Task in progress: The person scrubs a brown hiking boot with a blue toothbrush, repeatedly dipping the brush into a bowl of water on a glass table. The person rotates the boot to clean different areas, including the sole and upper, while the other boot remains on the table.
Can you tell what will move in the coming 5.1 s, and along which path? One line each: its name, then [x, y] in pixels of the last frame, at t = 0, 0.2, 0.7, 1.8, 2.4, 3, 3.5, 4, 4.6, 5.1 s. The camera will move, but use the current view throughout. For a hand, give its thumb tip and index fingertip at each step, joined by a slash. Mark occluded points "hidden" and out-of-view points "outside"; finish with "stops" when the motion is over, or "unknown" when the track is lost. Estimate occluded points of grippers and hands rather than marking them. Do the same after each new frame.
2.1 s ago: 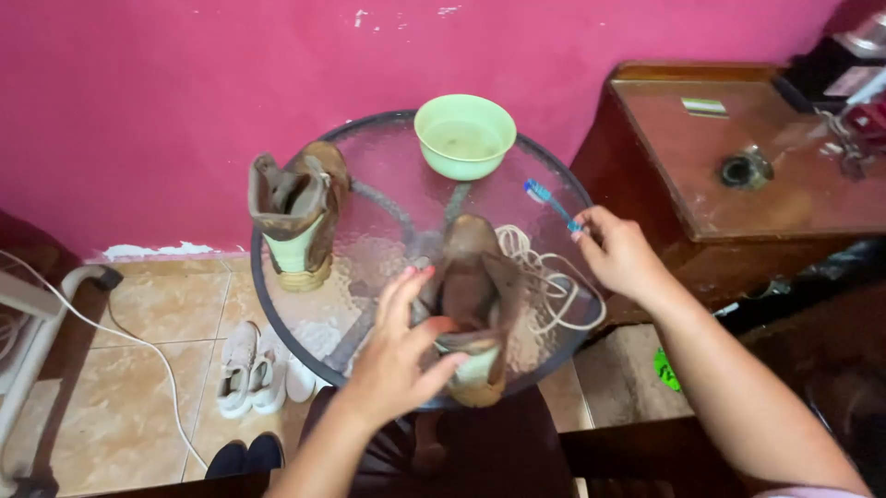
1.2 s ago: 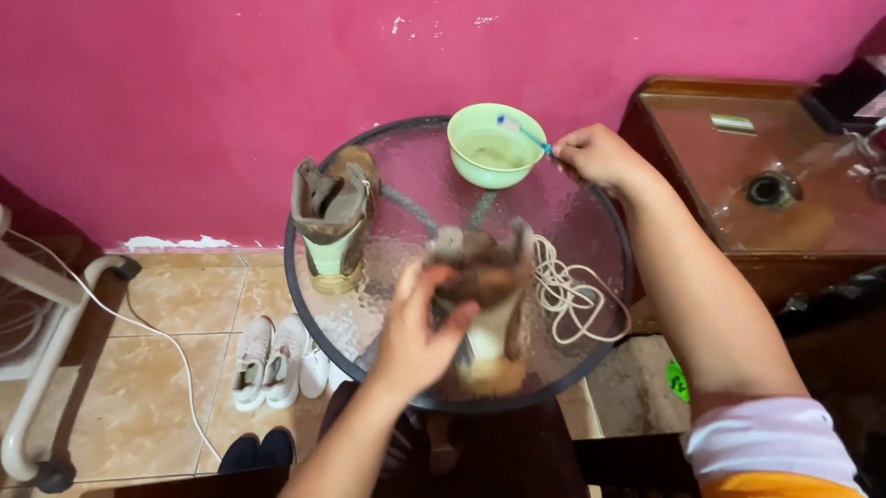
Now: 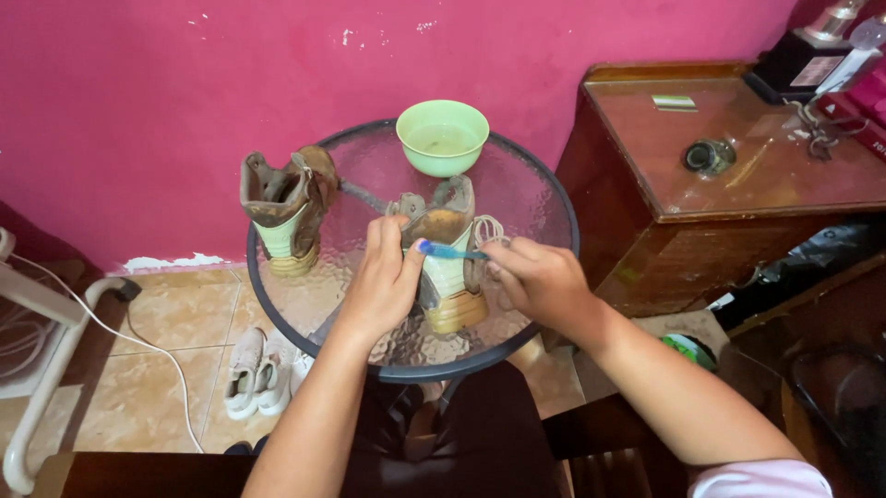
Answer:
brown hiking boot: [443, 263] [445, 263] [430, 287] [413, 301] [415, 305] [416, 303] [415, 308] [403, 295] stops
blue toothbrush: [455, 253] [484, 224] [470, 257] [427, 305] [430, 277] [412, 308] [431, 279] [406, 311] [414, 340] [424, 319]
left hand: [420, 241]/[411, 226] [412, 245]/[409, 232] [397, 281]/[391, 275] [382, 310]/[365, 317] [376, 307]/[363, 310] [374, 309]/[359, 314] [374, 302]/[354, 312] [349, 285]/[331, 305] [363, 293]/[327, 304] [363, 296]/[330, 308]
right hand: [495, 264]/[484, 249] [516, 246]/[506, 229] [495, 261]/[486, 249] [461, 319]/[448, 308] [462, 308]/[456, 303] [456, 330]/[444, 320] [455, 305]/[443, 294] [453, 325]/[439, 312] [453, 350]/[453, 337] [458, 335]/[453, 324]

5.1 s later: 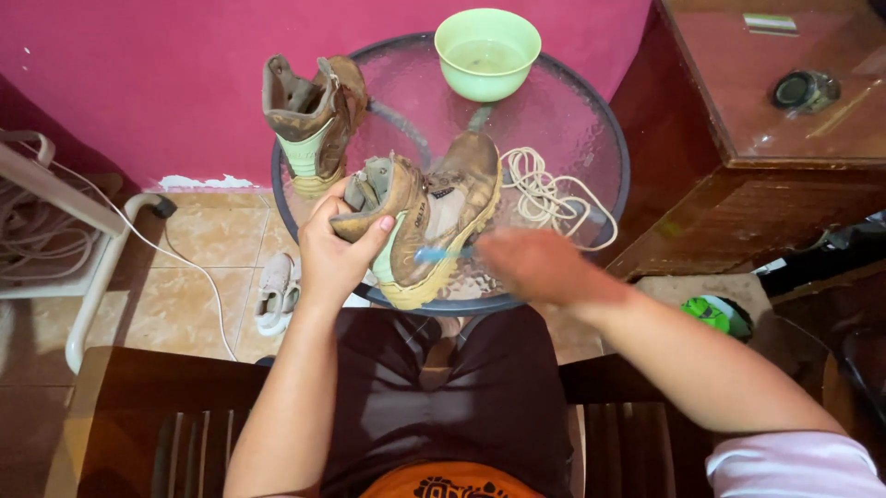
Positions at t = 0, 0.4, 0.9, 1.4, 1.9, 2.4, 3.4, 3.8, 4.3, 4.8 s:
brown hiking boot: [426, 219] [428, 219] [427, 215] [427, 212] [432, 214] [429, 208] [418, 201] [421, 199] [430, 198] [431, 196]
blue toothbrush: [451, 253] [434, 282] [445, 261] [445, 245] [443, 245] [465, 218] [456, 262] [467, 218] [445, 251] [545, 110]
left hand: [389, 220]/[355, 231] [386, 219]/[354, 230] [383, 216]/[353, 230] [383, 211]/[353, 228] [389, 213]/[358, 228] [382, 211]/[353, 229] [377, 213]/[348, 232] [377, 215]/[349, 228] [409, 214]/[373, 211] [416, 218]/[403, 211]
right hand: [485, 273]/[480, 261] [503, 250]/[492, 231] [482, 258]/[467, 237] [480, 262]/[464, 243] [480, 269]/[466, 252] [510, 231]/[499, 215] [506, 252]/[505, 237] [503, 237]/[505, 227] [489, 261]/[477, 244] [567, 142]/[561, 131]

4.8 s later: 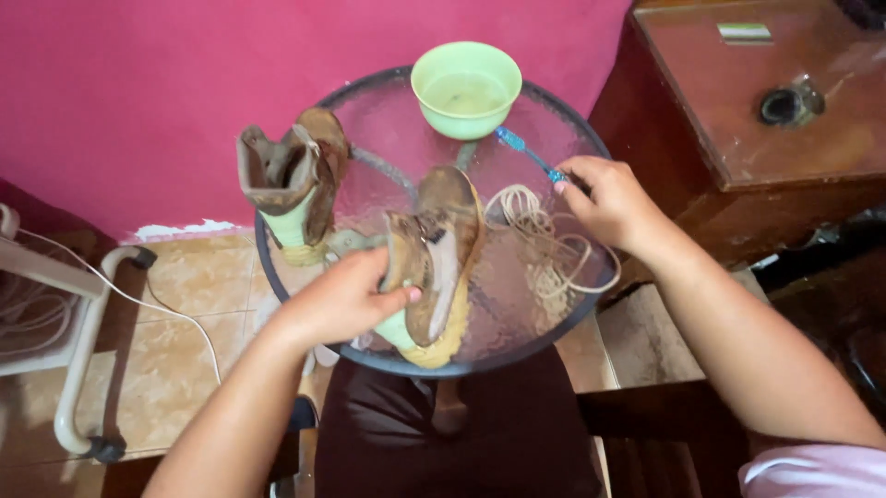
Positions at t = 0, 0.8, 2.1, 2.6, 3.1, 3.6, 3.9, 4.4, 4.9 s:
brown hiking boot: [429, 268] [414, 261] [442, 277] [440, 270] [450, 275] [441, 275] [447, 283] [449, 275] [447, 273]
blue toothbrush: [533, 156] [498, 92] [470, 269] [455, 305] [445, 293] [471, 288] [486, 266] [467, 290] [490, 225]
left hand: [416, 296]/[401, 285] [412, 290]/[401, 281] [428, 290]/[432, 263] [419, 270]/[417, 233] [428, 244]/[417, 240] [444, 275]/[442, 249] [440, 291]/[428, 268] [437, 283]/[402, 263] [421, 278]/[421, 269]
right hand: [560, 187]/[552, 176] [520, 90]/[530, 92] [511, 282]/[511, 276] [502, 304]/[498, 294] [497, 293]/[498, 289] [522, 294]/[521, 295] [524, 273]/[526, 264] [509, 297]/[501, 285] [521, 242]/[514, 231]

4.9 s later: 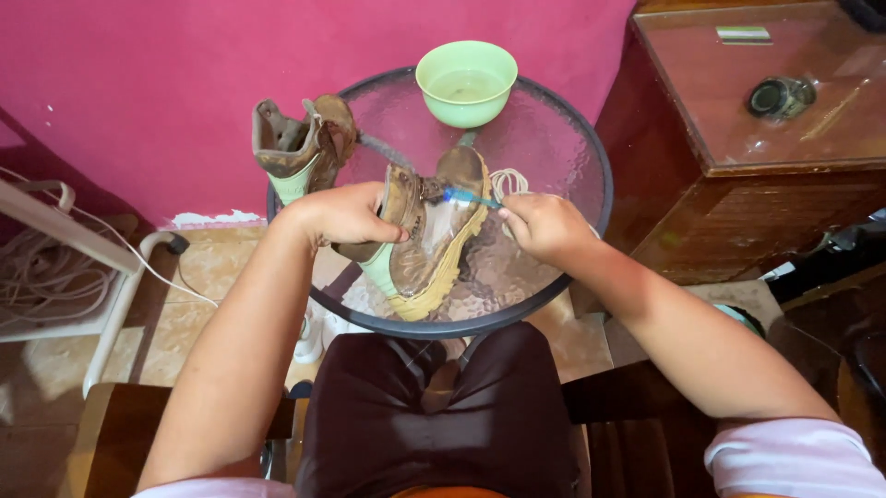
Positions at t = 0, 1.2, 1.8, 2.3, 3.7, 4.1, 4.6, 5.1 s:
brown hiking boot: [426, 232] [426, 235] [421, 244] [415, 242] [421, 239] [415, 234] [405, 228] [403, 230]
blue toothbrush: [476, 199] [461, 215] [454, 232] [463, 223] [445, 265] [459, 251] [486, 202] [466, 234]
left hand: [401, 234]/[403, 228] [411, 227]/[410, 227] [398, 253]/[404, 246] [388, 240]/[392, 220] [418, 239]/[412, 228] [406, 233]/[401, 227] [396, 226]/[386, 225] [394, 225]/[388, 220]
right hand: [504, 216]/[500, 207] [491, 242]/[485, 235] [486, 257]/[491, 256] [499, 236]/[502, 229] [485, 265]/[484, 264] [493, 255]/[494, 248] [512, 216]/[521, 216] [494, 244]/[505, 245]

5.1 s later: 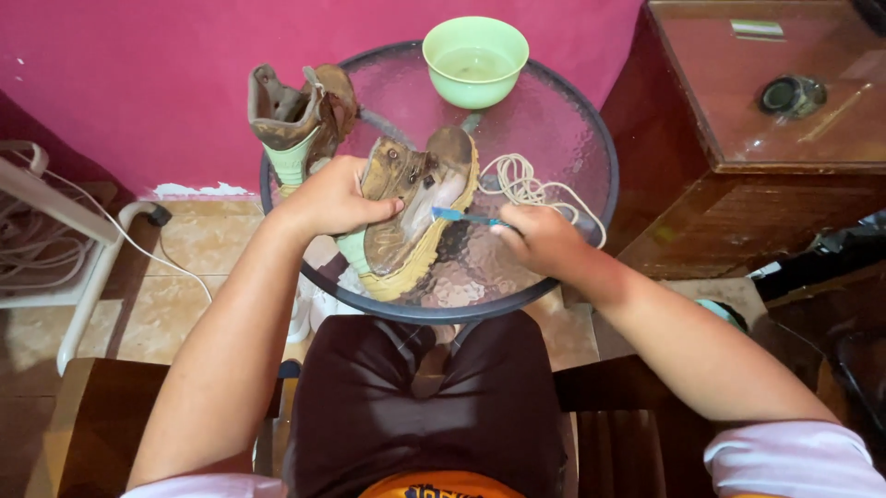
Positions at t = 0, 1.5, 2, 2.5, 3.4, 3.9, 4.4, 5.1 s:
brown hiking boot: [408, 210] [396, 209] [399, 216] [400, 225] [412, 226] [424, 222] stops
blue toothbrush: [469, 217] [478, 189] [474, 201] [483, 199] [464, 202] [447, 219] [466, 203] [443, 206]
left hand: [399, 204]/[393, 199] [372, 205]/[278, 175] [367, 204]/[304, 155] [380, 223]/[325, 174] [390, 227]/[345, 207] [413, 230]/[369, 230] [419, 233]/[376, 240] [422, 233]/[374, 240]
right hand: [498, 229]/[509, 231] [505, 207]/[505, 203] [499, 216]/[502, 208] [510, 215]/[526, 216] [474, 254]/[483, 256] [469, 259]/[468, 266] [486, 234]/[491, 247] [461, 232]/[454, 254]

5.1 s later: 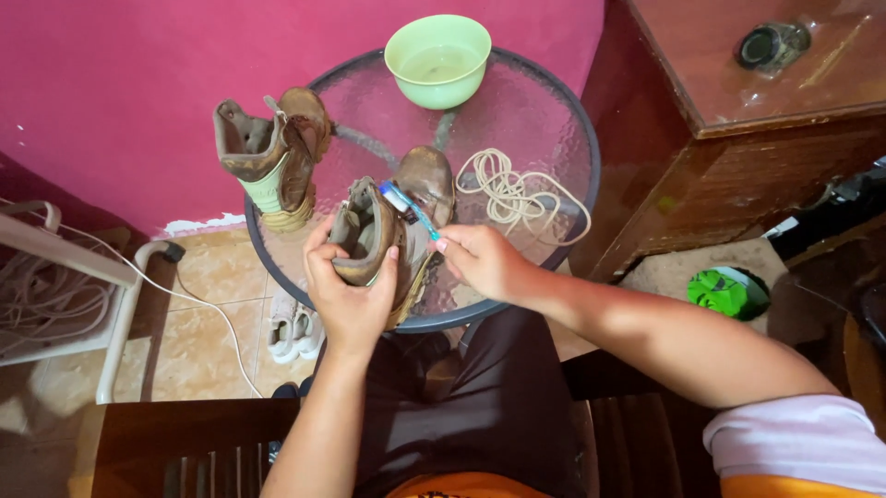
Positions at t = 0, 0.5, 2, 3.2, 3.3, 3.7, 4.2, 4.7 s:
blue toothbrush: [418, 214] [414, 218] [407, 224] [407, 246] [410, 234] [417, 218] [404, 246] [415, 228]
left hand: [394, 247]/[345, 260] [394, 249]/[346, 259] [364, 260]/[331, 254] [345, 252]/[317, 246] [348, 252]/[319, 247] [350, 254]/[321, 248] [348, 252]/[318, 247] [358, 254]/[327, 252]
right hand: [440, 238]/[436, 261] [438, 251]/[422, 248] [447, 245]/[430, 228] [448, 266]/[431, 252] [448, 257]/[433, 242] [447, 250]/[434, 237] [442, 267]/[437, 261] [446, 263]/[440, 260]

